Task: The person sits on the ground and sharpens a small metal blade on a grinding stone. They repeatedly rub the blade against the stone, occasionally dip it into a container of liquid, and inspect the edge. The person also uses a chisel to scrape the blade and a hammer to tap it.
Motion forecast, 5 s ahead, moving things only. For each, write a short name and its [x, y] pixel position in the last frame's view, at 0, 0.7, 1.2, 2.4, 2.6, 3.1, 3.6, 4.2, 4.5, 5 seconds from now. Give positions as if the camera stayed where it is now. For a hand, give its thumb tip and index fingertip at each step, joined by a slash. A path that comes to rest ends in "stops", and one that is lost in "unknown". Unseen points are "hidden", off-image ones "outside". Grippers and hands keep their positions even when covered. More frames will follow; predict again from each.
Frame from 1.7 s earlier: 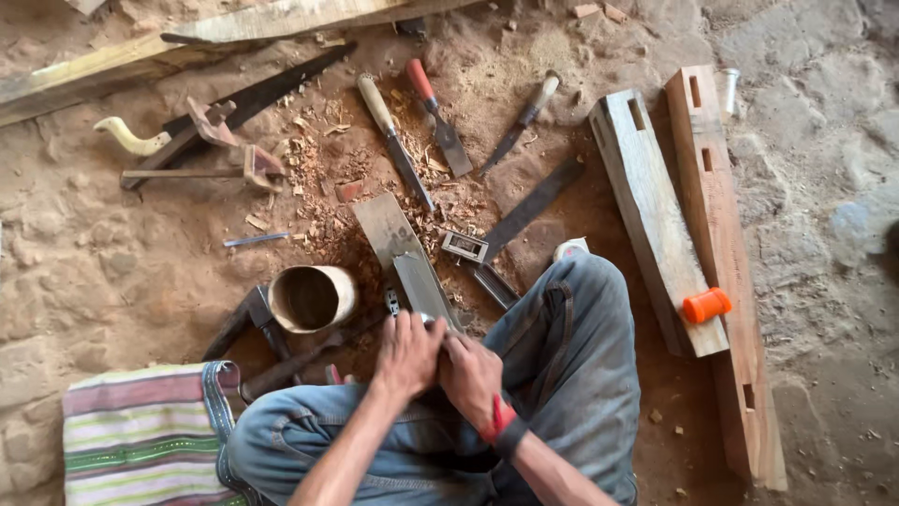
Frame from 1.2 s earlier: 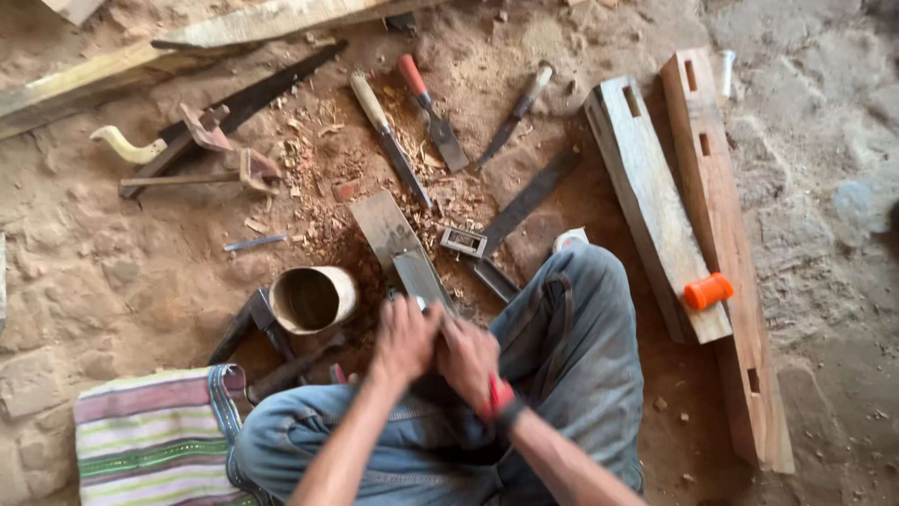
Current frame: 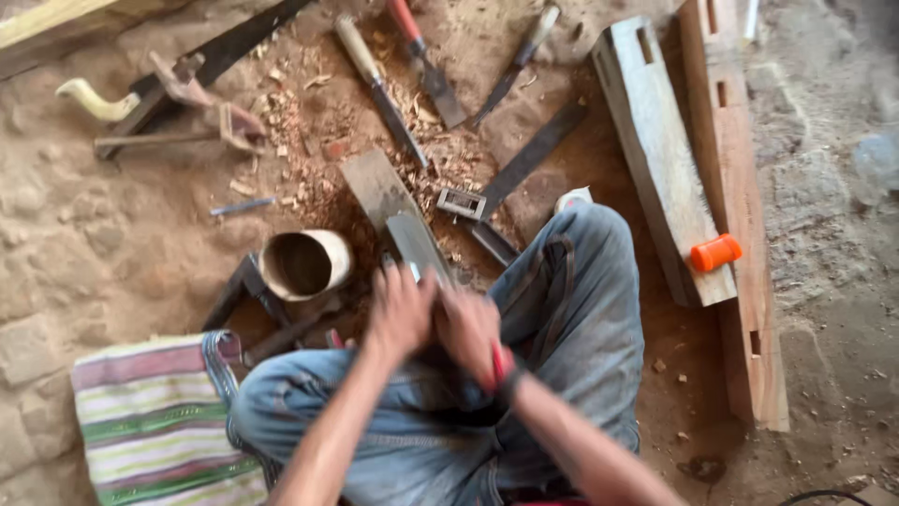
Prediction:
metal sharpening jig with blade: [420, 278] [372, 225] [368, 231] [344, 251] [359, 270] [368, 296] [363, 304] [337, 249] [356, 297] [341, 275]
left hand: [413, 284]/[419, 259] [377, 252]/[382, 233] [373, 254]/[374, 232] [350, 274]/[354, 239] [360, 281]/[365, 255] [367, 300]/[371, 276] [365, 309]/[365, 275] [348, 280]/[346, 257] [357, 301]/[358, 273] [347, 290]/[348, 264]
right hand: [433, 293]/[427, 278] [394, 260]/[388, 249] [390, 261]/[381, 245] [372, 269]/[373, 264] [381, 287]/[375, 277] [385, 302]/[383, 297] [378, 302]/[373, 295] [352, 274]/[352, 265] [370, 302]/[367, 294] [368, 289]/[354, 271]

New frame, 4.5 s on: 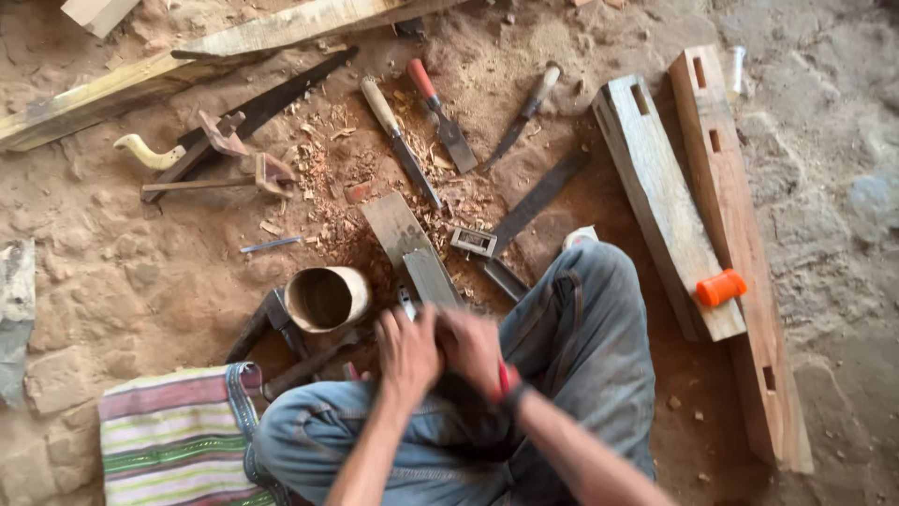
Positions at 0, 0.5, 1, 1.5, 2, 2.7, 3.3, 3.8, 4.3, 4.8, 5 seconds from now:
metal sharpening jig with blade: [419, 316] [405, 295] [391, 272] [389, 265] [403, 282] [406, 288] [403, 272] [424, 295] [433, 313] [419, 295] [397, 257]
left hand: [419, 320]/[419, 294] [409, 310]/[410, 285] [400, 301]/[400, 277] [405, 298]/[398, 274] [417, 314]/[409, 286] [405, 304]/[411, 281] [410, 295]/[414, 276] [420, 307]/[424, 286] [422, 307]/[430, 290] [417, 304]/[423, 281] [404, 284]/[405, 269]
right hand: [433, 320]/[431, 312] [431, 308]/[417, 290] [417, 294]/[412, 285] [409, 289]/[407, 282] [419, 297]/[415, 285] [427, 304]/[421, 292] [426, 304]/[418, 283] [431, 314]/[427, 292] [435, 316]/[433, 302] [432, 305]/[425, 289] [415, 282]/[413, 276]

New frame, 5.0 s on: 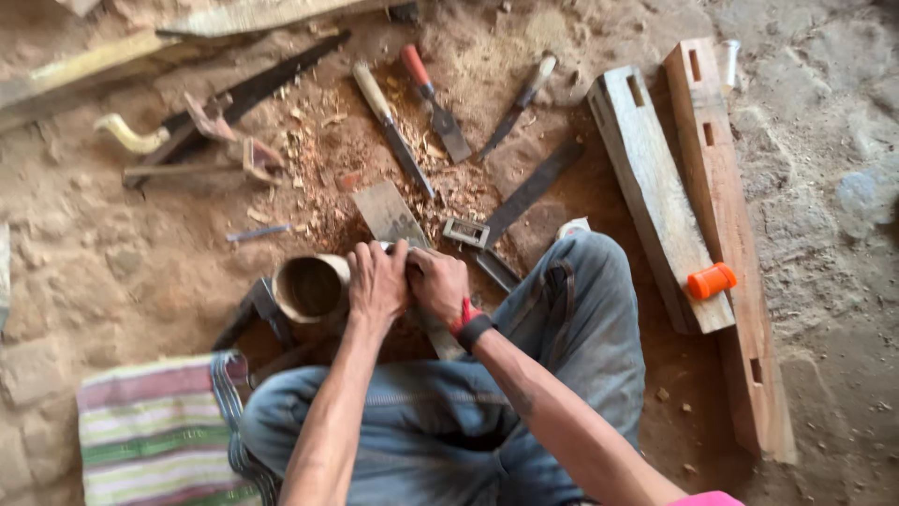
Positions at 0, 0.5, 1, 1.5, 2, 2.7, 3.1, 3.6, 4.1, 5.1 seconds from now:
metal sharpening jig with blade: [395, 253] [403, 282] [413, 314] [409, 305] [395, 280] [293, 261] [289, 271] [285, 274] [289, 255] [283, 271]
left hand: [402, 282]/[403, 266] [401, 297]/[406, 276] [415, 318]/[419, 287] [408, 311]/[411, 295] [398, 288]/[399, 261] [239, 260]/[300, 247] [244, 254]/[296, 253] [233, 258]/[291, 255] [298, 270]/[278, 255] [299, 287]/[290, 266]
right hand: [414, 280]/[412, 274] [423, 298]/[413, 283] [430, 313]/[421, 294] [428, 310]/[417, 291] [416, 299]/[406, 281] [484, 210]/[484, 189] [463, 218]/[465, 187] [457, 223]/[460, 193] [454, 228]/[456, 197] [437, 254]/[437, 225]

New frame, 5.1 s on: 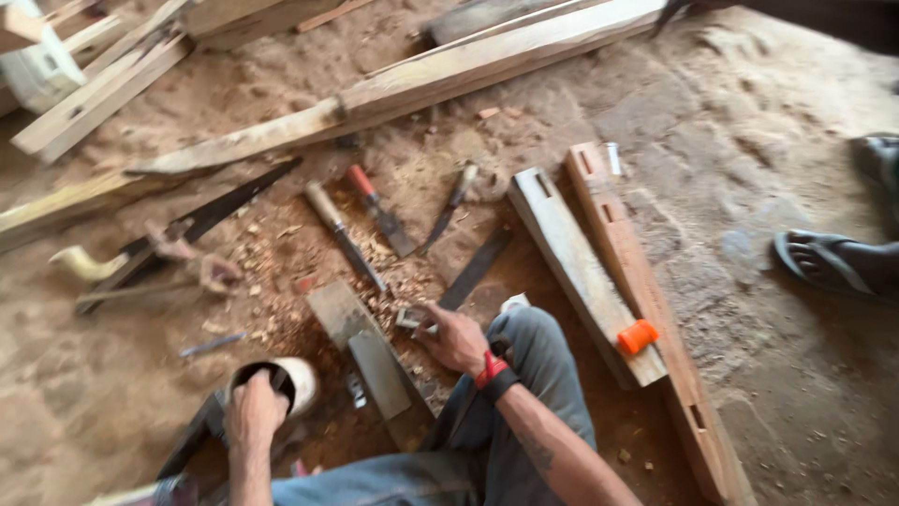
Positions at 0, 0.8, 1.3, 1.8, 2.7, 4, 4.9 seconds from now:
metal sharpening jig with blade: [261, 377] [246, 379] [362, 351] [382, 349] [377, 356] [377, 385] [403, 379]
left hand: [279, 392]/[269, 370] [245, 386]/[234, 371] [365, 361]/[353, 342] [387, 358]/[377, 337] [375, 368]/[368, 348] [333, 388]/[380, 370] [419, 416]/[396, 375]
right hand: [419, 336]/[417, 308] [424, 325]/[418, 300] [420, 328]/[419, 318] [386, 329]/[386, 332] [418, 378]/[392, 343] [410, 382]/[403, 369] [422, 363]/[408, 341]

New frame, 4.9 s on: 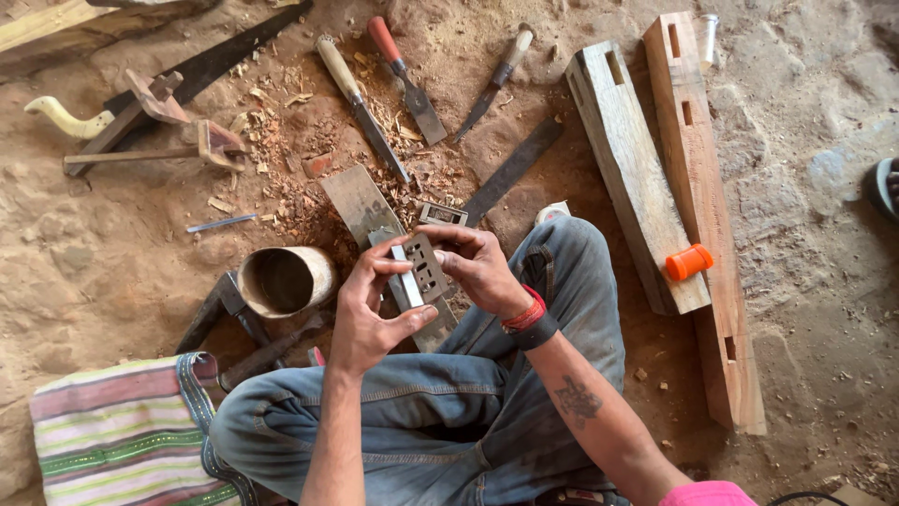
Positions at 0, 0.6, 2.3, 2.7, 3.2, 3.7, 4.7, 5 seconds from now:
metal sharpening jig with blade: [416, 271] [415, 276] [405, 267] [404, 274] [403, 280] [392, 264] [377, 233] [402, 276]
left hand: [432, 313]/[409, 268] [432, 308]/[410, 250] [412, 271]/[412, 239] [391, 267]/[393, 243] [391, 269]/[390, 242] [390, 263]/[385, 237] [385, 250]/[381, 226] [399, 273]/[397, 246]
right hand: [437, 256]/[423, 231] [434, 259]/[418, 235] [407, 327]/[410, 264] [407, 326]/[407, 265] [405, 326]/[403, 256] [409, 319]/[402, 247] [399, 303]/[394, 235] [422, 318]/[414, 258]

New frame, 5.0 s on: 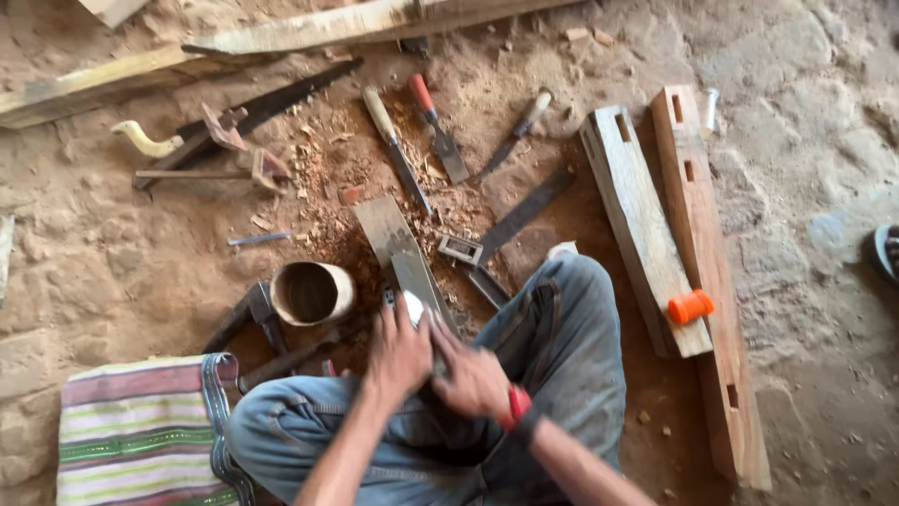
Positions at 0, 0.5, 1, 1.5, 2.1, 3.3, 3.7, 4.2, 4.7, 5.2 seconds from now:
metal sharpening jig with blade: [420, 320] [414, 304] [406, 284] [402, 275] [420, 320] [406, 278] [406, 278] [408, 281] [419, 300] [429, 334]
left hand: [417, 317]/[417, 290] [409, 315]/[412, 288] [404, 307]/[410, 281] [403, 298]/[404, 277] [413, 320]/[416, 295] [407, 304]/[408, 277] [409, 303]/[409, 278] [411, 306]/[411, 284] [416, 310]/[417, 285] [419, 322]/[423, 298]
right hand: [435, 365]/[433, 304] [424, 367]/[421, 303] [414, 363]/[420, 296] [407, 353]/[413, 287] [421, 380]/[425, 308] [411, 356]/[417, 286] [409, 353]/[419, 286] [408, 357]/[418, 287] [413, 369]/[426, 293] [416, 381]/[432, 307]

